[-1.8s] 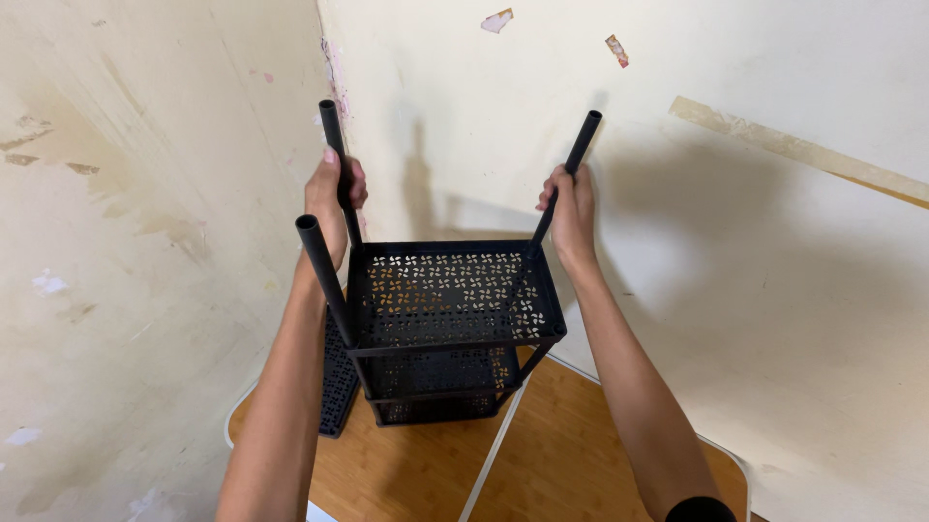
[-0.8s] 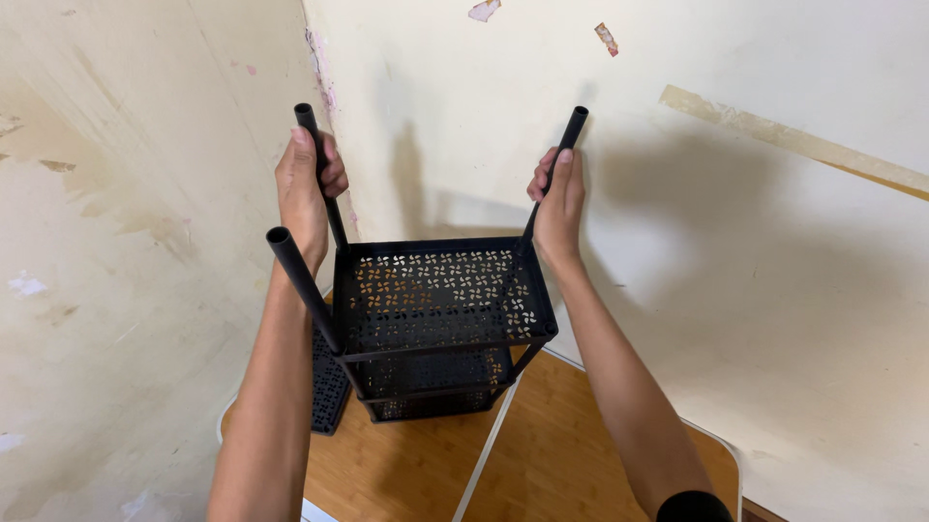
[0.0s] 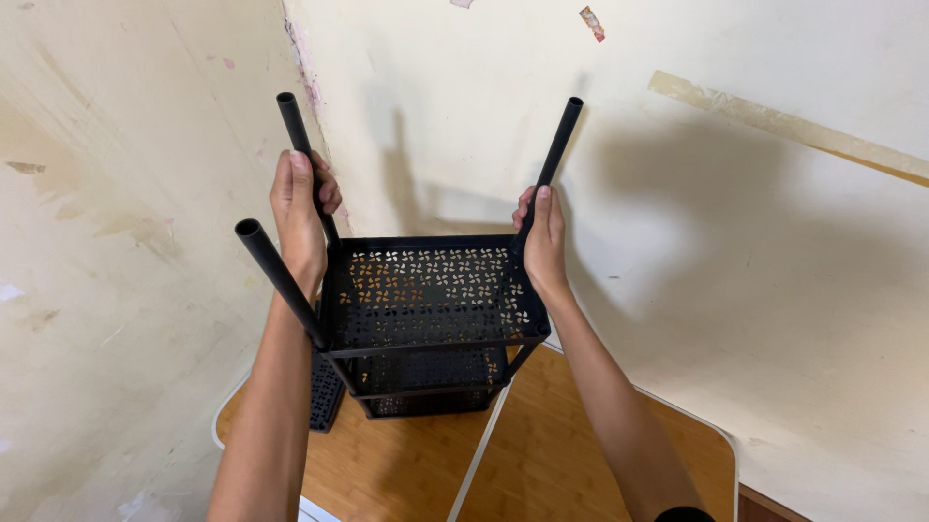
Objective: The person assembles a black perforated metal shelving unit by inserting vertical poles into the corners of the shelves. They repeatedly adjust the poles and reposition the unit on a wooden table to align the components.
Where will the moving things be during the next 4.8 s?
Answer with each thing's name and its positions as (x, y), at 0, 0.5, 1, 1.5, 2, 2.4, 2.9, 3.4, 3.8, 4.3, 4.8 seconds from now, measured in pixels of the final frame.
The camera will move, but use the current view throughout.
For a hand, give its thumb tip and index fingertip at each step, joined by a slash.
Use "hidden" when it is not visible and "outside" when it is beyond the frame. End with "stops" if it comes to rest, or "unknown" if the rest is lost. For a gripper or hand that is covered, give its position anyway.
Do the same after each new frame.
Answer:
left hand: (294, 153)/(322, 176) (303, 158)/(335, 187) (290, 152)/(317, 199) (302, 154)/(330, 201) (312, 160)/(337, 203) (300, 160)/(324, 210) (287, 80)/(311, 130) (281, 75)/(289, 140) (297, 129)/(330, 162) (288, 135)/(322, 179) (305, 157)/(326, 202)
right hand: (547, 189)/(523, 203) (557, 181)/(534, 200) (535, 177)/(549, 214) (539, 172)/(541, 208) (539, 173)/(539, 204) (531, 179)/(546, 208) (586, 101)/(558, 119) (596, 78)/(580, 132) (548, 161)/(534, 179) (540, 167)/(545, 200) (536, 172)/(535, 208)

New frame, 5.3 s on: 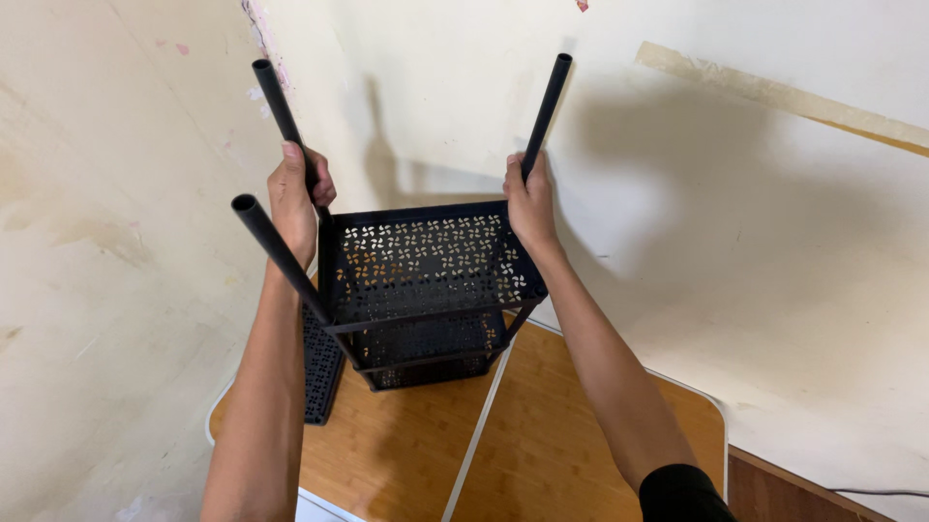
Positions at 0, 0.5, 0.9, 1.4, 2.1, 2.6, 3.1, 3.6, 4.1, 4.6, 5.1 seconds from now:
black tubular pole: hidden hidden hidden hidden hidden hidden (198, 337) (112, 205) (211, 49) (559, 126) (602, 190)
left hand: (284, 144)/(322, 180) (298, 204)/(295, 176) (204, 295)/(209, 275) (177, 362)/(175, 344) (255, 395)/(254, 374) (257, 397)/(253, 379) (176, 367)/(171, 334) (110, 257)/(87, 232) (117, 145)/(52, 71) (350, 184)/(390, 141) (402, 257)/(395, 224)
right hand: (511, 159)/(516, 173) (470, 207)/(487, 193) (314, 319)/(308, 322) (285, 369)/(264, 331) (349, 388)/(323, 375) (338, 378)/(328, 374) (202, 346)/(193, 330) (86, 228)/(86, 195) (204, 64)/(203, 9) (568, 120)/(570, 88) (591, 187)/(602, 158)

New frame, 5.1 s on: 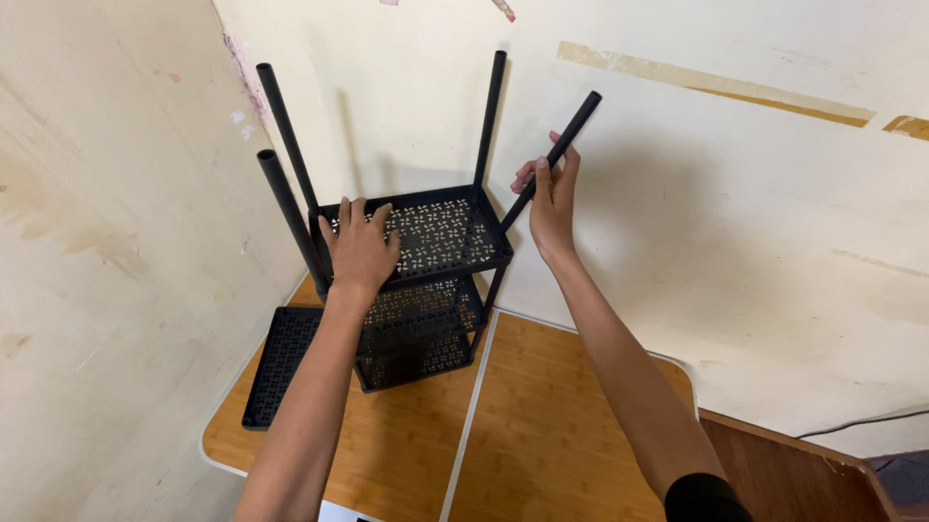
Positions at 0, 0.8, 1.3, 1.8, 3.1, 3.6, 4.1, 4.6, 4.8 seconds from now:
black perforated shelving unit: (414, 278) (411, 276) (407, 276) (409, 263) stops
black tubular pole: (550, 162) (503, 171) (503, 182) (511, 178) (526, 168) (514, 178) (502, 186) (499, 191) (499, 195)
left hand: (392, 235)/(384, 209) (396, 232)/(384, 211) (385, 223)/(386, 206) (323, 221)/(321, 205) (398, 214)/(393, 201) (393, 218)/(395, 205) stops
right hand: (541, 160)/(548, 139) (488, 198)/(482, 202) (479, 221)/(471, 217) (484, 217)/(479, 208) (501, 210)/(487, 213) (484, 229)/(480, 229) (476, 247)/(472, 239) (478, 252)/(472, 226) (480, 253)/(472, 234)

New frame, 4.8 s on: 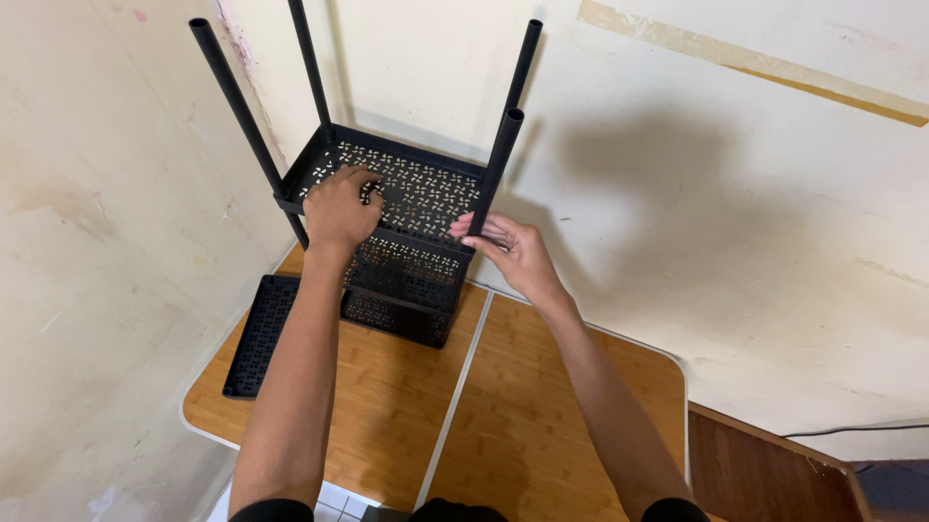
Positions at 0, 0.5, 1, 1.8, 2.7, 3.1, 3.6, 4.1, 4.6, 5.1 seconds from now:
black perforated shelving unit: (392, 235) (396, 237) (395, 230) (395, 234) (397, 242) (398, 244) (394, 246) (392, 246) (398, 258) (401, 259)
black tubular pole: (493, 175) (496, 162) (505, 160) (508, 169) (490, 164) (490, 171) (484, 172) (479, 172) (447, 227) (417, 242)
left hand: (372, 196)/(375, 180) (416, 221)/(400, 204) (416, 241)/(405, 215) (409, 218)/(401, 219) (398, 220)/(400, 221) (397, 222)/(398, 223) (394, 223)/(395, 224) (384, 226)/(394, 224) (365, 246)/(376, 224) (339, 218)/(298, 192)
right hand: (467, 241)/(460, 219) (470, 228)/(469, 202) (478, 228)/(474, 203) (478, 235)/(477, 213) (473, 237)/(467, 217) (474, 235)/(467, 216) (469, 243)/(459, 216) (466, 246)/(460, 230) (475, 200)/(471, 175) (481, 211)/(459, 209)

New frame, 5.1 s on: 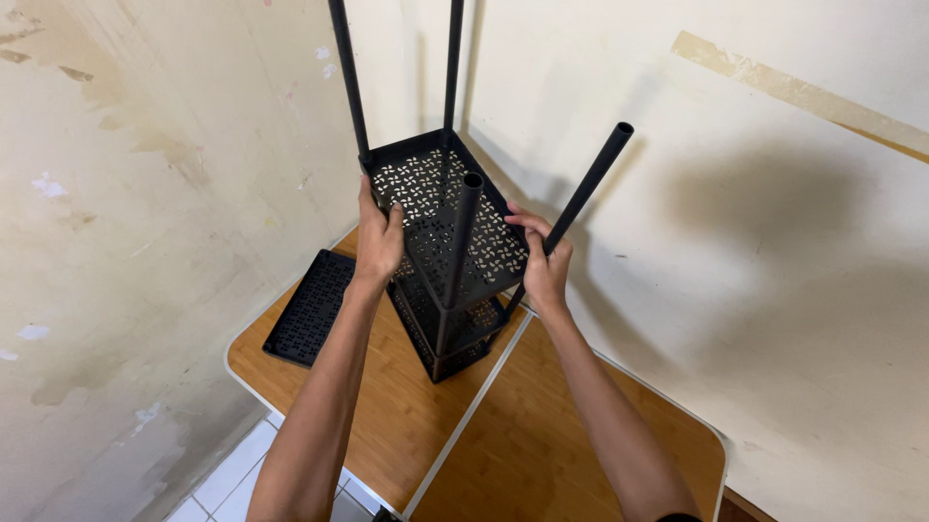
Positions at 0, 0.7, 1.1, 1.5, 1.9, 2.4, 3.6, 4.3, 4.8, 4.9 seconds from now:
black perforated shelving unit: (443, 255) (438, 243) (414, 248) (420, 248) (426, 262) (426, 252) (424, 257) stops
black tubular pole: (462, 242) (390, 191) (373, 195) (372, 195) (377, 211) stops
left hand: (395, 205)/(363, 175) (383, 176)/(392, 173) (375, 194)/(395, 219) (359, 181)/(387, 222) (368, 122)/(400, 179) (373, 196)/(399, 229) (383, 252)/(394, 233) (388, 263)/(386, 230) (389, 251)/(385, 227) (394, 238)/(388, 210)
right hand: (530, 225)/(509, 219) (497, 217)/(488, 210) (487, 204)/(490, 208) (496, 197)/(485, 214) (541, 168)/(510, 190) (533, 172)/(511, 188) (484, 253)/(456, 231) (487, 254)/(463, 220) (473, 226)/(480, 198) (496, 196)/(491, 171)

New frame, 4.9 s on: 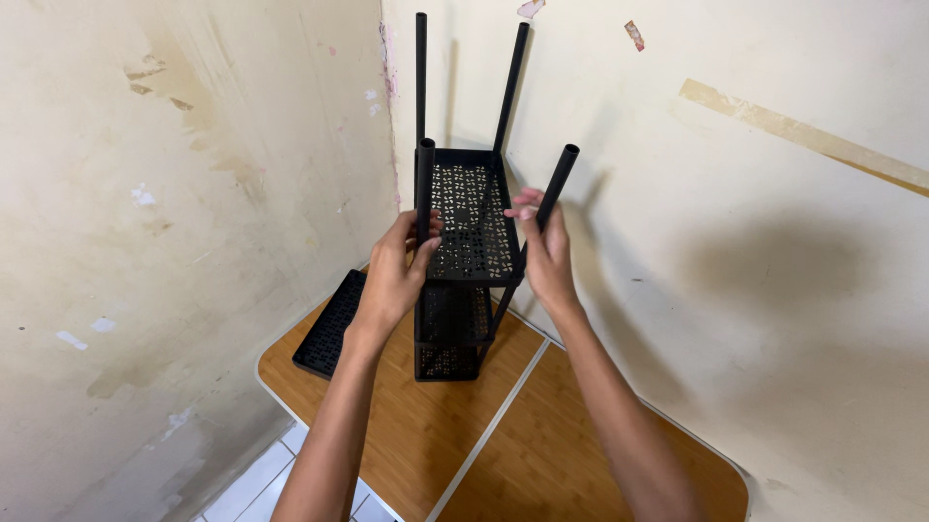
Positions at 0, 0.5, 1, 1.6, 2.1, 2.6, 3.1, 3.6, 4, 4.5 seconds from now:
left hand: (437, 238)/(433, 215) (419, 132)/(428, 193) (415, 148)/(435, 183) (407, 144)/(416, 188) (409, 141)/(408, 187) (404, 163)/(427, 202) (420, 192)/(435, 227) (415, 202)/(432, 238) (407, 205)/(423, 241) (409, 213)/(417, 255)
right hand: (523, 208)/(519, 188) (571, 143)/(554, 175) (569, 146)/(553, 181) (567, 143)/(550, 181) (563, 134)/(554, 186) (562, 137)/(555, 184) (562, 139)/(554, 183) (565, 140)/(554, 181) (557, 157)/(536, 174) (513, 229)/(504, 244)

